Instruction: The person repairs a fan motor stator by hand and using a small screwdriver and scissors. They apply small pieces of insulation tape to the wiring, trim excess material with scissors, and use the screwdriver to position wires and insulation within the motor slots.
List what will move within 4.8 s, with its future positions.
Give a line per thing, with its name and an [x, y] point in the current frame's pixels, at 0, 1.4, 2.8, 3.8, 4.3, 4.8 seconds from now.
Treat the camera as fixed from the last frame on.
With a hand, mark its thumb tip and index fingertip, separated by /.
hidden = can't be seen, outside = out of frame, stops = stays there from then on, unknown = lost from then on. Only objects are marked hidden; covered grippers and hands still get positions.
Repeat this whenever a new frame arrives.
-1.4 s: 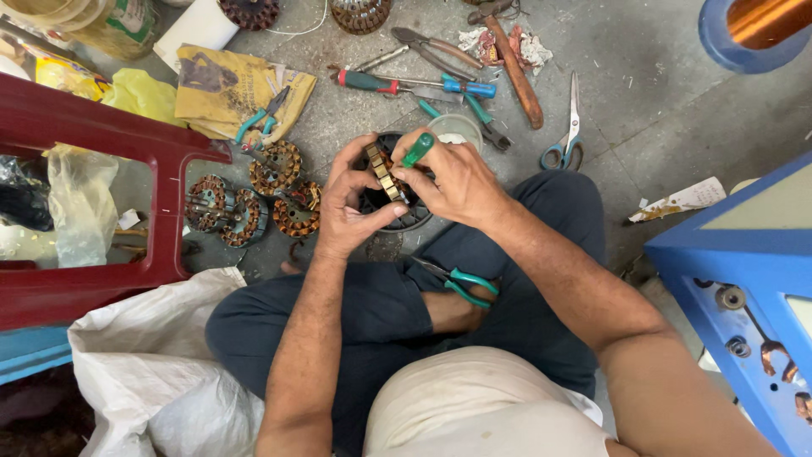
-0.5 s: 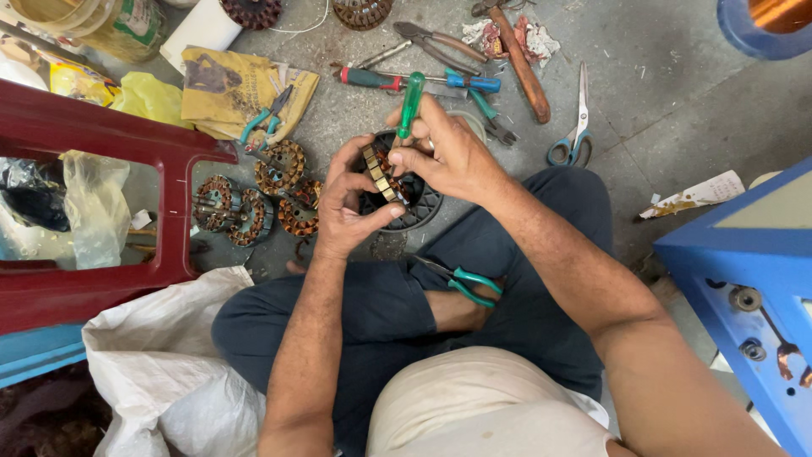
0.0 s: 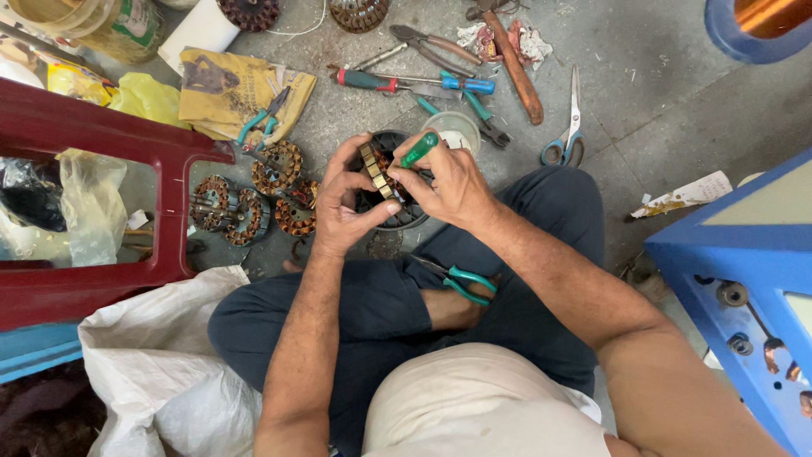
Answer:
copper-wound motor stator with shaft: [379, 174] [389, 167] [357, 173] stops
small green screwdriver: [409, 160] [506, 116] stops
blue-handled scissors: [571, 128] [571, 128] [571, 128] [572, 97] [572, 102] [436, 200]
small white insulation piece: hidden hidden [390, 245] [381, 216] [369, 211] [345, 207]
left hand: [399, 208]/[375, 187] [414, 207]/[378, 140] [389, 252]/[386, 233] [381, 225]/[373, 207] [369, 218]/[364, 204] [344, 211]/[340, 198]
right hand: [395, 174]/[409, 149] [436, 150]/[438, 146] [438, 255]/[433, 241] [573, 127]/[593, 122] [562, 134]/[581, 96] [448, 261]/[436, 176]

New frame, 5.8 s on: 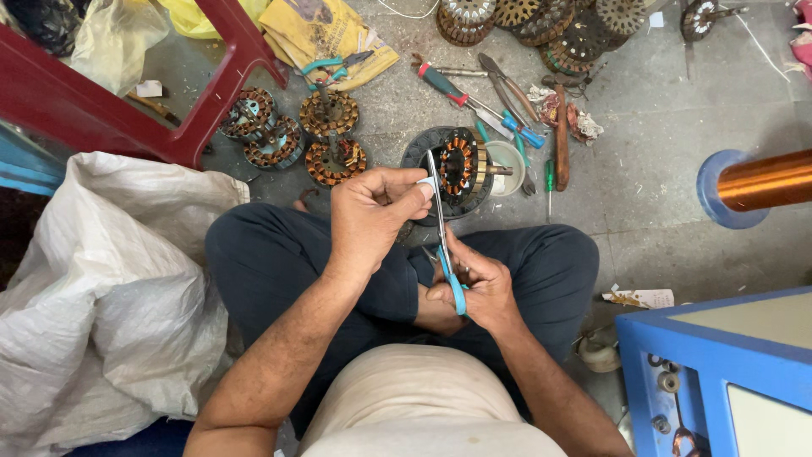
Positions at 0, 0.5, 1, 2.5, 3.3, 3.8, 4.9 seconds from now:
blue-handled scissors: [443, 236] [445, 243] [443, 243] [591, 214] stops
small white insulation piece: [426, 184] [427, 181] [426, 186] [472, 255] [458, 262] [463, 262] [456, 253]
left hand: [426, 188]/[424, 176] [423, 187]/[422, 168] [423, 190]/[423, 177] [464, 259]/[465, 249] [452, 267]/[455, 258] [457, 266]/[461, 256] [450, 258]/[450, 251]
right hand: [432, 301]/[446, 232] [442, 309]/[448, 235] [439, 307]/[447, 237] [488, 264]/[488, 249] [464, 272]/[467, 258] [463, 268]/[470, 259] [460, 260]/[465, 250]

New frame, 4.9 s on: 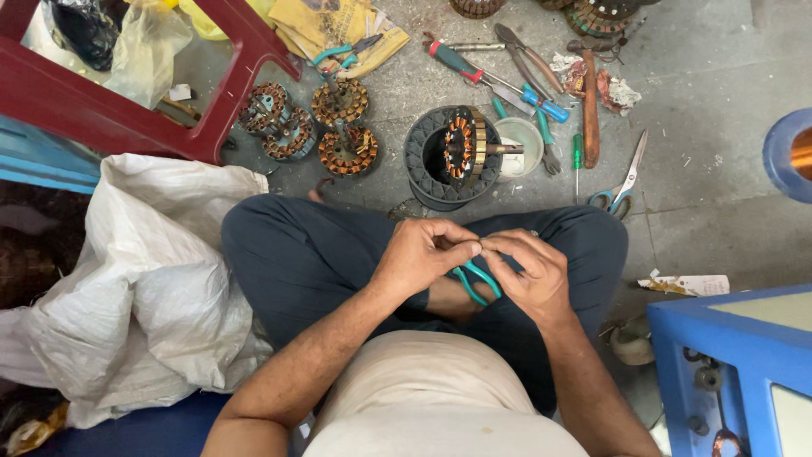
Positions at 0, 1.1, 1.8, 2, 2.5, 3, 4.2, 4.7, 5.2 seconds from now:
copper-wound motor stator with shaft: [467, 145] [467, 145] [470, 166] [468, 168] [469, 168] [470, 169] [475, 167] [484, 166] [486, 163]
small white insulation piece: [481, 244] [506, 203] [482, 169] [479, 168] [477, 168] hidden [482, 169] [476, 176] hidden
left hand: [474, 249]/[475, 241] [504, 207]/[514, 183] [454, 169]/[475, 142] [454, 171]/[475, 143] [460, 173]/[474, 146] [462, 175]/[474, 149] [465, 180]/[481, 146] [475, 173]/[496, 137] [481, 176]/[482, 156]
right hand: [485, 250]/[489, 240] [510, 213]/[513, 197] [489, 177]/[487, 162] [485, 175]/[482, 160] [484, 173]/[480, 162] [488, 171]/[480, 162] [489, 173]/[484, 162] [495, 174]/[493, 160] [507, 176]/[506, 167]

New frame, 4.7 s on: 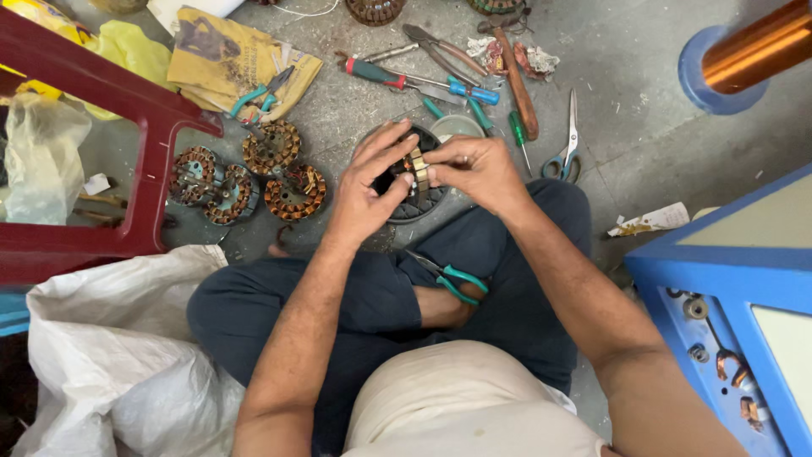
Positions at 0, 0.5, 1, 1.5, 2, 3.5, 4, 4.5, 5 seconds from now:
copper-wound motor stator with shaft: [416, 169] [417, 164] [417, 163] [411, 159] [403, 154] [410, 161] stops
small green screwdriver: [520, 140] [520, 140] [520, 140] [520, 140] hidden [520, 133] [459, 182] [449, 181] [441, 182]
left hand: [410, 178]/[416, 138] [416, 180]/[411, 160] [417, 178]/[413, 163] [414, 168]/[401, 166] [391, 165]/[388, 151] [423, 207]/[405, 117] [412, 191]/[407, 123] [410, 190]/[406, 129] [410, 189]/[409, 129]
right hand: [431, 171]/[425, 157] [443, 169]/[440, 161] [437, 170]/[436, 162] [430, 169]/[430, 149] [457, 135]/[461, 126] [526, 144]/[527, 127] [464, 189]/[451, 173] [457, 185]/[437, 174] [450, 184]/[435, 173]

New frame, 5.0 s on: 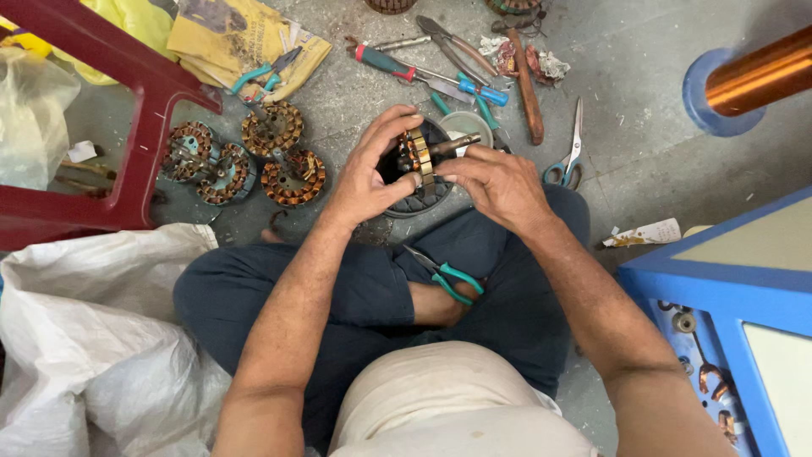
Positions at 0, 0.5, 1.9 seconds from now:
small green screwdriver: [447, 176] [467, 218] [462, 187]
left hand: [414, 181]/[420, 120] [427, 179]/[422, 109] [433, 177]/[430, 117]
right hand: [454, 179]/[441, 167] [481, 202]/[471, 188] [447, 181]/[454, 172]

